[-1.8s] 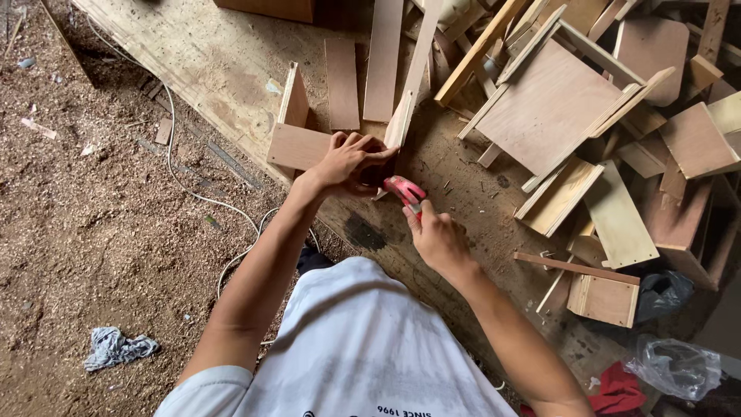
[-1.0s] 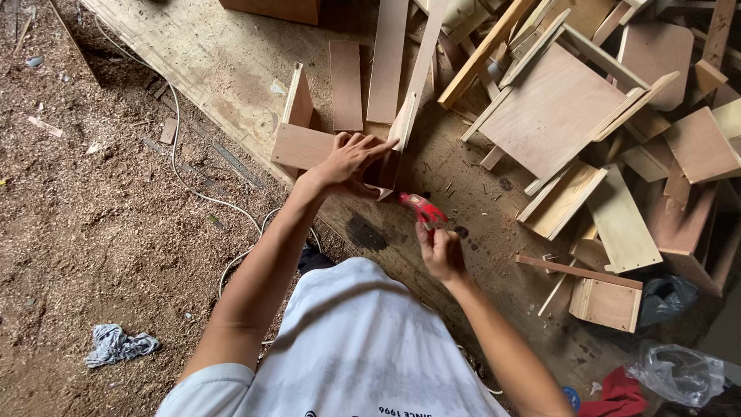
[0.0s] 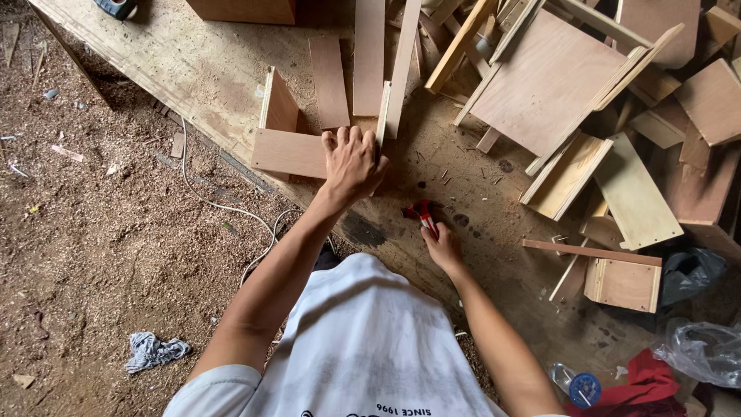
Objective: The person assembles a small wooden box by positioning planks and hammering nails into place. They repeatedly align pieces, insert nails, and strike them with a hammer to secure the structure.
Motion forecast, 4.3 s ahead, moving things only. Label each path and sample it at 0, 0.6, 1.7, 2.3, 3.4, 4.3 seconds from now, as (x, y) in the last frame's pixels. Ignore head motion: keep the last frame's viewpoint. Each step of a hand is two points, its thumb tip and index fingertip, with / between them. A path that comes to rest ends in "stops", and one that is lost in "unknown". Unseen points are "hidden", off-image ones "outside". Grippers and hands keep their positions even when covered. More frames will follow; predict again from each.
red claw hammer: (430, 226) (431, 227) (445, 233) stops
three-sided plywood box assembly: (317, 140) (320, 139) (335, 139) stops
small metal nail: hidden hidden hidden hidden (462, 186) (452, 144)
left hand: (383, 157)/(367, 148) (383, 156)/(369, 150) (443, 235)/(441, 223) (434, 200)/(432, 196) (457, 201)/(454, 197) (444, 157)/(450, 138)
right hand: (423, 226)/(433, 234) (423, 229)/(431, 237) (441, 225)/(440, 224) (457, 194)/(459, 194) (461, 189)/(465, 190) (451, 151)/(464, 123)

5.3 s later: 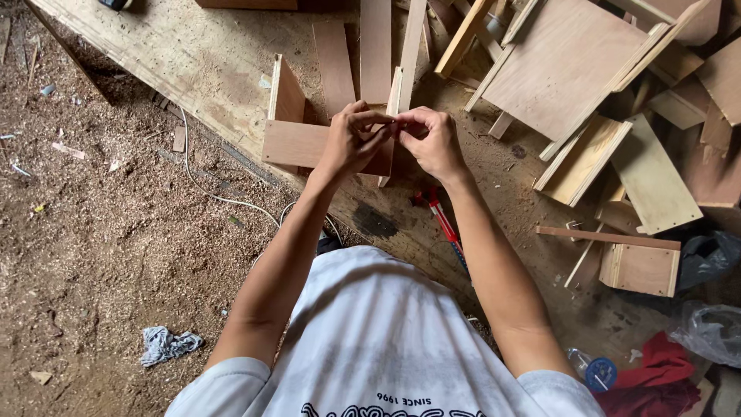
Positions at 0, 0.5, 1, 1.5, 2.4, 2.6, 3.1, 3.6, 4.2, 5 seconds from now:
red claw hammer: (442, 218) (442, 218) (445, 222) (435, 206) (447, 140) (435, 143) (427, 146) (423, 154) (426, 154) (439, 148)
right hand: (396, 132)/(395, 125) (397, 136)/(398, 130) (433, 210)/(453, 186) (430, 214)/(439, 208) (444, 154)/(452, 170) (438, 158)/(449, 169) (432, 164)/(441, 172) (428, 169)/(436, 176) (430, 168)/(437, 178) (441, 163)/(447, 175)

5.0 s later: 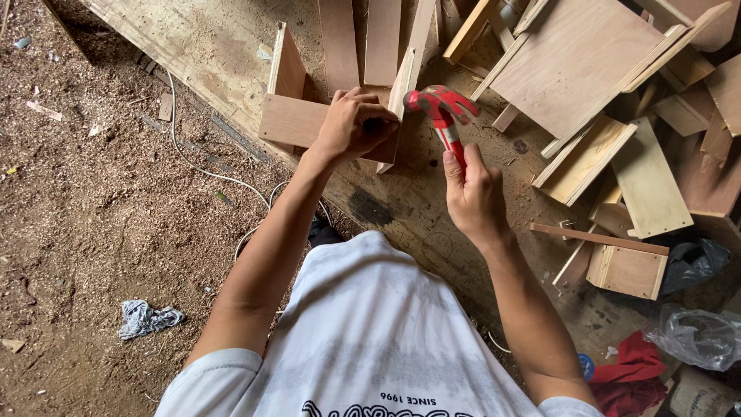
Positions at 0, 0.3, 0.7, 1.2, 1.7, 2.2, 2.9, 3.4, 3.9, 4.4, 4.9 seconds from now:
red claw hammer: (450, 137) (436, 140) (436, 140) (433, 140) (444, 138) (441, 140) (435, 142) (435, 143) (432, 140) (442, 138) (436, 143)
right hand: (449, 153)/(453, 167) (438, 156)/(446, 167) stops

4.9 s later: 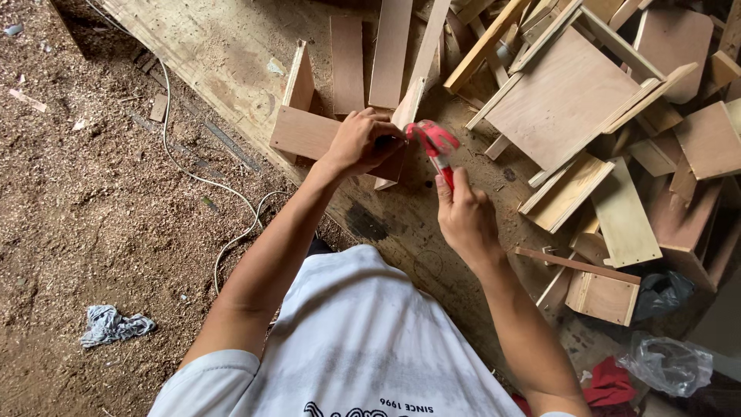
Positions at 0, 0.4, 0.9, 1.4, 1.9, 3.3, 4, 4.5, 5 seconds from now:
left hand: (396, 146)/(399, 135) (396, 143)/(399, 139) (401, 142)/(399, 138) (399, 143)/(399, 137) (394, 147)/(402, 131) (397, 152)/(404, 125) (405, 173)/(402, 127) stops
right hand: (442, 179)/(448, 187) (445, 176)/(452, 187) (437, 178)/(446, 185) (448, 174)/(453, 169) (443, 175)/(452, 186) (437, 179)/(448, 189) (437, 174)/(448, 184) (445, 174)/(451, 179) (438, 180)/(449, 190)

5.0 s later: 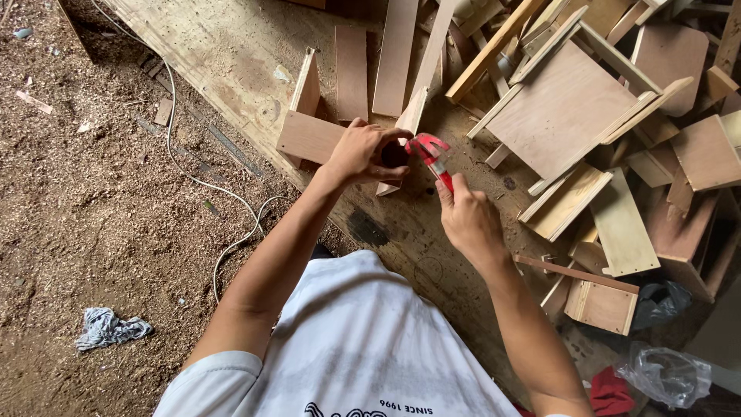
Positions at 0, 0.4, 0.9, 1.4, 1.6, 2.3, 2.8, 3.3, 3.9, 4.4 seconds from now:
right hand: (440, 186)/(451, 196) (445, 180)/(450, 181) (443, 189)/(453, 196) (441, 182)/(451, 195) (439, 187)/(451, 199) (440, 187)/(449, 199) (448, 182)/(455, 190) (441, 190)/(451, 200) stops

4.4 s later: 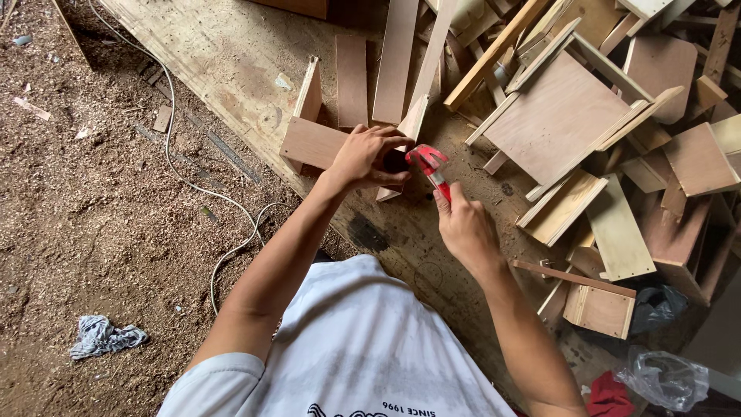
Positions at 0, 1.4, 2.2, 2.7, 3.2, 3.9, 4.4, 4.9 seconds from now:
left hand: (407, 181)/(408, 139) (408, 182)/(407, 138) (378, 137)/(359, 155) stops
right hand: (440, 194)/(450, 202) (442, 185)/(447, 193) (438, 195)/(449, 203) (446, 194)/(454, 209) (438, 194)/(445, 211) (443, 196)/(450, 212) (431, 199)/(439, 215) (435, 193)/(442, 211)

